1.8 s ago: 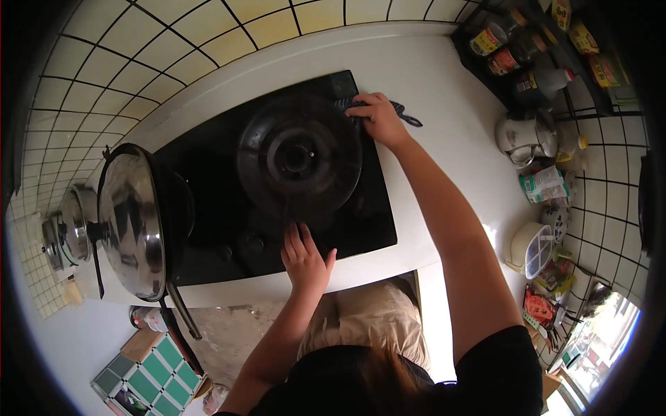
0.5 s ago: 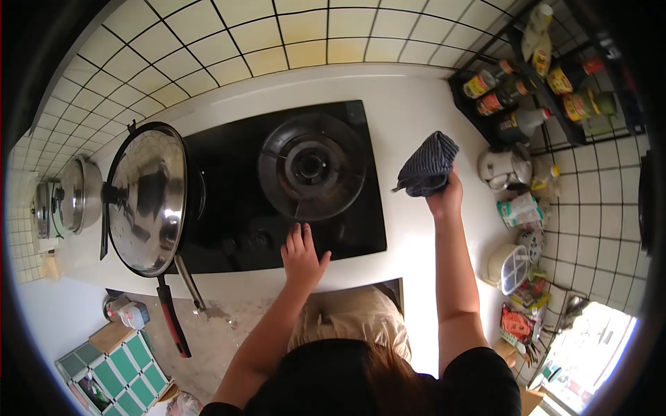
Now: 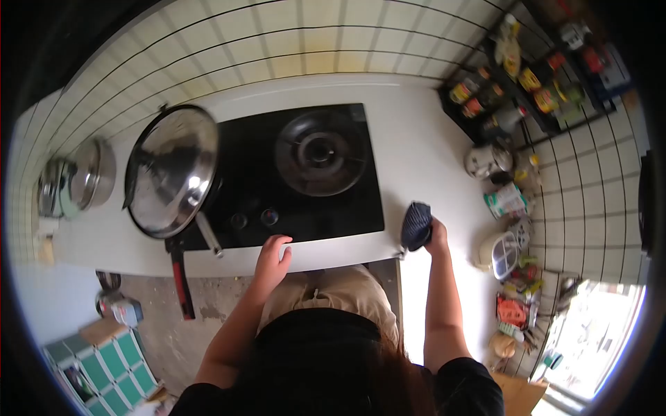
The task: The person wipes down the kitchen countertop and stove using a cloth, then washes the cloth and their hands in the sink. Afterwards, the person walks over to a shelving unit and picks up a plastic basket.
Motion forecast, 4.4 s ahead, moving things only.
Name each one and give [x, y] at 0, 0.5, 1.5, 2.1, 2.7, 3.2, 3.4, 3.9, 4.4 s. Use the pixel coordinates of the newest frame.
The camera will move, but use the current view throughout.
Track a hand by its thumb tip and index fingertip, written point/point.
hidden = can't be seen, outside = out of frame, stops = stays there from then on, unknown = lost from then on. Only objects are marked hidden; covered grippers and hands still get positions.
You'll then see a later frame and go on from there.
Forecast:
blue striped cloth: [416, 226] [419, 229] [419, 229] [419, 229] [419, 229] [419, 219] [417, 214] [437, 248] [433, 237]
lidded wok with red handle: [173, 172] [173, 172] [177, 177] [301, 148] [330, 144] stops
left hand: [288, 248]/[289, 240] [188, 284]/[201, 281] [202, 257]/[200, 260] [316, 254]/[309, 261] [350, 240]/[345, 245] [303, 232]/[325, 240] [309, 249]/[328, 255] [327, 263]/[327, 264] [321, 271]/[318, 266]
right hand: [428, 218]/[418, 213] [365, 230]/[361, 224] [188, 295]/[192, 295] [290, 290]/[293, 289] [328, 272]/[329, 273] [411, 237]/[430, 218] [406, 231]/[418, 211] [431, 261]/[446, 248] [428, 248]/[438, 236]

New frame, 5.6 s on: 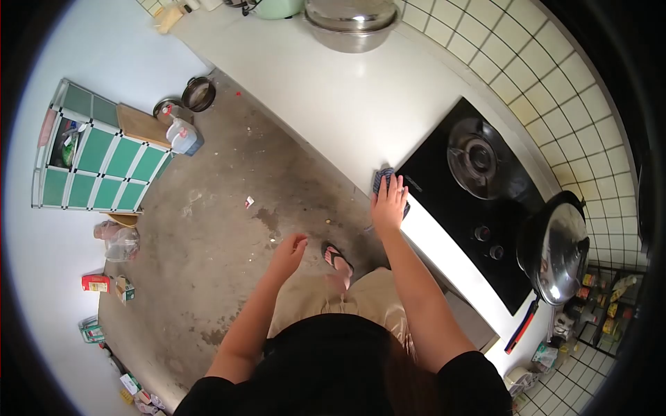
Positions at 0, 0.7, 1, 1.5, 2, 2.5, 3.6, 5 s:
blue striped cloth: [385, 182] [328, 92] [314, 94] [412, 89] [325, 80] [414, 104] [415, 115] [301, 72]
left hand: [302, 242]/[303, 238] [272, 143]/[272, 138] [276, 95]/[274, 82] [291, 79]/[293, 68] [300, 15]/[309, 24] [296, 28]/[305, 35] [319, 52]/[330, 62] [241, 72]/[249, 62]
right hand: [375, 195]/[386, 177] [315, 98]/[326, 84] [310, 100]/[311, 87] [402, 88]/[415, 80] [314, 85]/[323, 70] [403, 106]/[416, 95] [403, 115]/[416, 106] [289, 78]/[297, 63]

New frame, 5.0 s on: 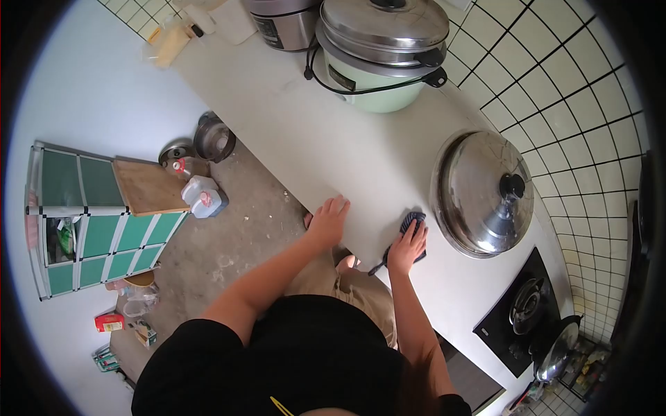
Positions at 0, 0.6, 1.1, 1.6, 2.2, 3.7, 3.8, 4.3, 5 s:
blue striped cloth: [413, 226] [312, 138] [390, 148] [337, 167] [298, 139] [298, 43] [297, 42] [251, 31] [238, 43]
left hand: [338, 220]/[346, 203] [258, 154]/[269, 144] [253, 145]/[262, 136] [250, 147]/[260, 138] [259, 168]/[267, 152] [225, 87]/[233, 71] [222, 88]/[232, 73] [221, 85]/[230, 69] [214, 85]/[220, 69]
right hand: [401, 235]/[415, 220] [303, 150]/[313, 134] [380, 154]/[393, 143] [331, 184]/[336, 164] [291, 156]/[297, 136] [308, 38]/[315, 43] [305, 34]/[313, 38] [252, 30]/[265, 29] [244, 36]/[255, 32]

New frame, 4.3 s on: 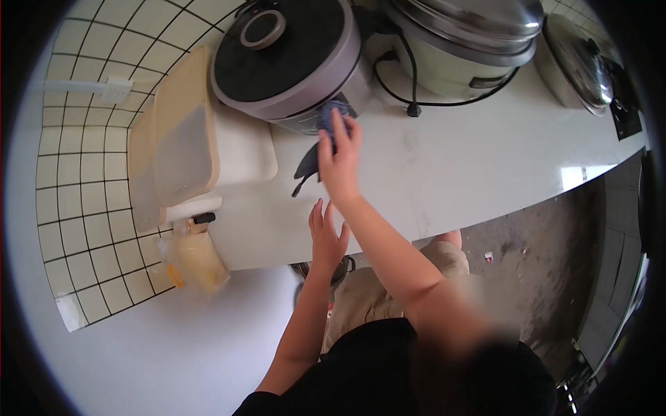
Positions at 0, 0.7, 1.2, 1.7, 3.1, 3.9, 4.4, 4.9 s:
blue striped cloth: [323, 135] [316, 167] [283, 175] [303, 38] [293, 174] [294, 180] [229, 230] [235, 258]
left hand: [345, 224]/[332, 202] [326, 234]/[308, 215] [323, 237]/[308, 217] [323, 239]/[308, 219] [296, 267]/[285, 256] [292, 272]/[282, 263] [288, 298]/[277, 293] [293, 307]/[284, 302]
right hand: [324, 134]/[335, 113] [315, 153]/[317, 134] [279, 162]/[280, 148] [294, 44]/[296, 30] [296, 186]/[287, 169] [298, 192]/[288, 174] [225, 241]/[217, 230] [238, 272]/[226, 267]

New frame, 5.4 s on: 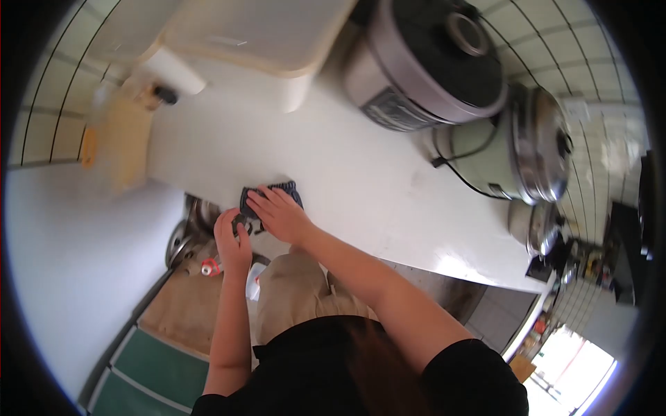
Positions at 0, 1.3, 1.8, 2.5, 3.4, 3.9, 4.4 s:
blue striped cloth: [273, 198] [436, 380] [473, 356] [530, 255] [480, 357] [447, 413] outside
steel pot with domed lid: [534, 226] [534, 226] [534, 226] [548, 210] stops
left hand: [238, 225]/[236, 211] [471, 343]/[471, 341] [524, 246]/[518, 250] [531, 225]/[530, 226] [512, 298]/[508, 301] [451, 404]/[444, 402] [445, 415]/[441, 412]
right hand: [265, 223]/[252, 201] [440, 384]/[442, 379] [476, 361]/[477, 354] [539, 252]/[538, 241] [480, 363]/[482, 357] outside outside

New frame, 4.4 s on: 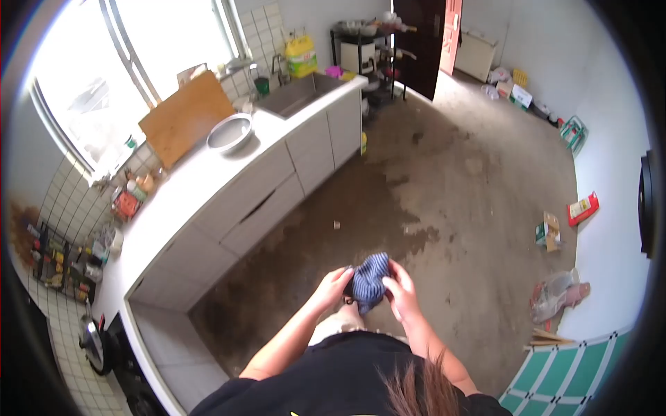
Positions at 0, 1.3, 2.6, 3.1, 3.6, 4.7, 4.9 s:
blue striped cloth: [368, 282] [328, 82] [290, 85] [295, 84] stops
left hand: [352, 271]/[357, 274] [312, 84]/[315, 88] [283, 83]/[284, 86] [291, 77]/[292, 79] [291, 81]/[292, 83] [291, 85]/[296, 84] [291, 86]/[296, 83]
right hand: [385, 279]/[386, 262] [345, 78]/[343, 77] [292, 76]/[290, 77] [300, 81]/[295, 81] [298, 86]/[295, 88] [295, 79]/[296, 81] [293, 81]/[293, 87]

